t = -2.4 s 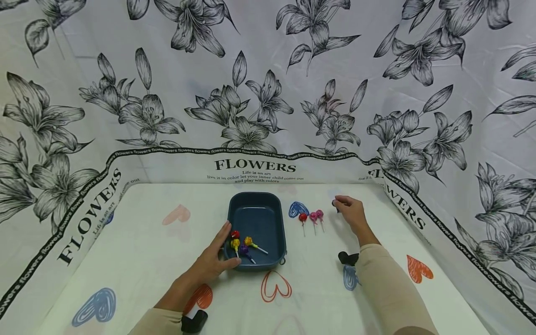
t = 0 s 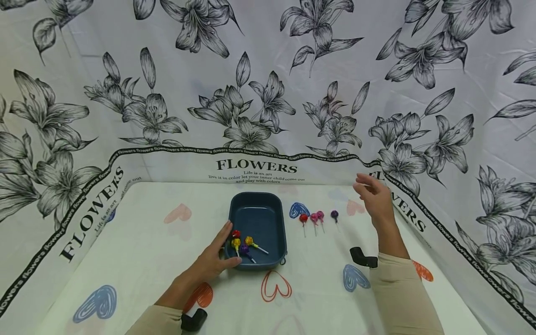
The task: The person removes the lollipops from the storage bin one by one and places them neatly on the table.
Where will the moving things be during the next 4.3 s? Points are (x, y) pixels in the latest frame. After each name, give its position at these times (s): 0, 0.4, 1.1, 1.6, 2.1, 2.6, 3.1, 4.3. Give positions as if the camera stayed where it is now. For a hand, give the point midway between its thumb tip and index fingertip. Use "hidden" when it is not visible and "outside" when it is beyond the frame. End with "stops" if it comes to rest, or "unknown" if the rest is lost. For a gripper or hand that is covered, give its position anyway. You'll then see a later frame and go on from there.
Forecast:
right hand: (352, 180) (351, 179) (340, 193) (321, 199) (267, 204) (245, 215) (239, 225) (238, 245)

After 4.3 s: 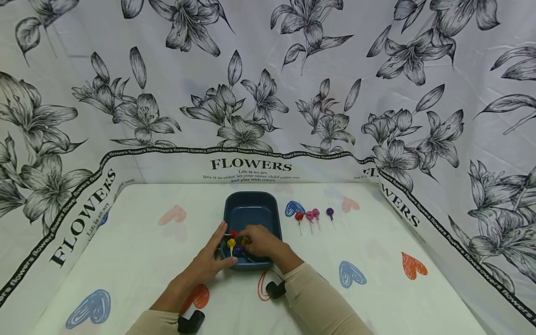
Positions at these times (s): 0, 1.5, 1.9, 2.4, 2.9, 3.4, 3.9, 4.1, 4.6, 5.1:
yellow lollipop: (245, 240) (266, 217) (286, 218) (308, 217) (312, 226) (306, 236) (304, 242) (303, 245) stops
right hand: (234, 245) (258, 217) (278, 219) (301, 219) (305, 226) (299, 235) (298, 243) (297, 245) (297, 245) (302, 236)

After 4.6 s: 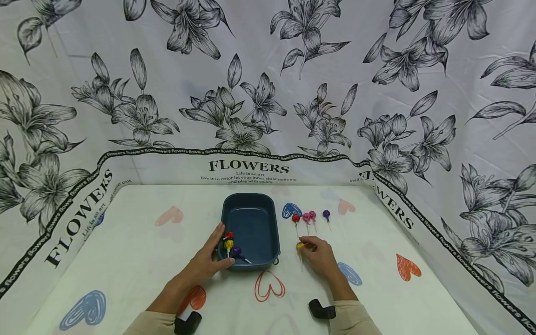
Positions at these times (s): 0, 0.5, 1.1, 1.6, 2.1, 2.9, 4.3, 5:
red lollipop: (229, 235) (229, 235) (229, 235) (229, 235) (229, 235) (229, 235) (229, 234) (234, 222)
right hand: (294, 246) (299, 237) (321, 217) (329, 219) (298, 208) (234, 215) (218, 236) (224, 221)

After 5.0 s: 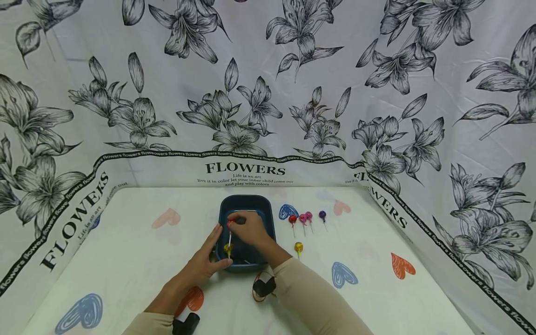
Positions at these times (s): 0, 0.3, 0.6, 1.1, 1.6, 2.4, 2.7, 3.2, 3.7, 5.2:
red lollipop: (231, 222) (236, 217) (243, 212) (258, 210) (287, 217) (329, 214) (327, 213) (314, 227) (311, 235) (312, 244)
right hand: (222, 222) (228, 215) (236, 209) (254, 211) (283, 217) (327, 215) (325, 214) (310, 226) (306, 234) (316, 212)

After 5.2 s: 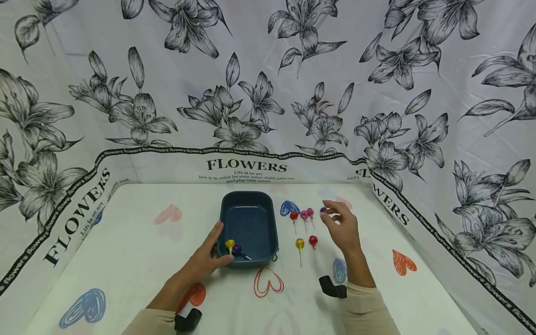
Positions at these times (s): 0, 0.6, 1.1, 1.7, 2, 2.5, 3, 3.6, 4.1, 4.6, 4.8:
purple lollipop: (237, 248) (237, 248) (237, 248) (237, 246) (237, 245) (236, 243) (239, 232) (254, 218) (284, 216) (314, 214) (323, 215)
right hand: (317, 209) (283, 203) (248, 211) (224, 235) (222, 244) (222, 247) (227, 231) (246, 217) (277, 215) (309, 214) (318, 213)

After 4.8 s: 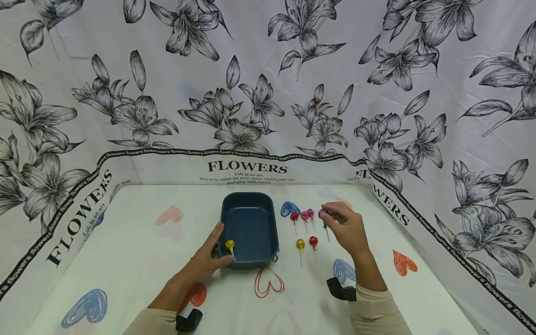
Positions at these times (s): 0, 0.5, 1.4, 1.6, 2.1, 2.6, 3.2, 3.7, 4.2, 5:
purple lollipop: (322, 214) (326, 223) (324, 239) stops
right hand: (317, 213) (320, 223) (317, 237) (318, 236) (329, 223) (342, 207) (333, 208) (298, 208) (256, 213) (225, 228)

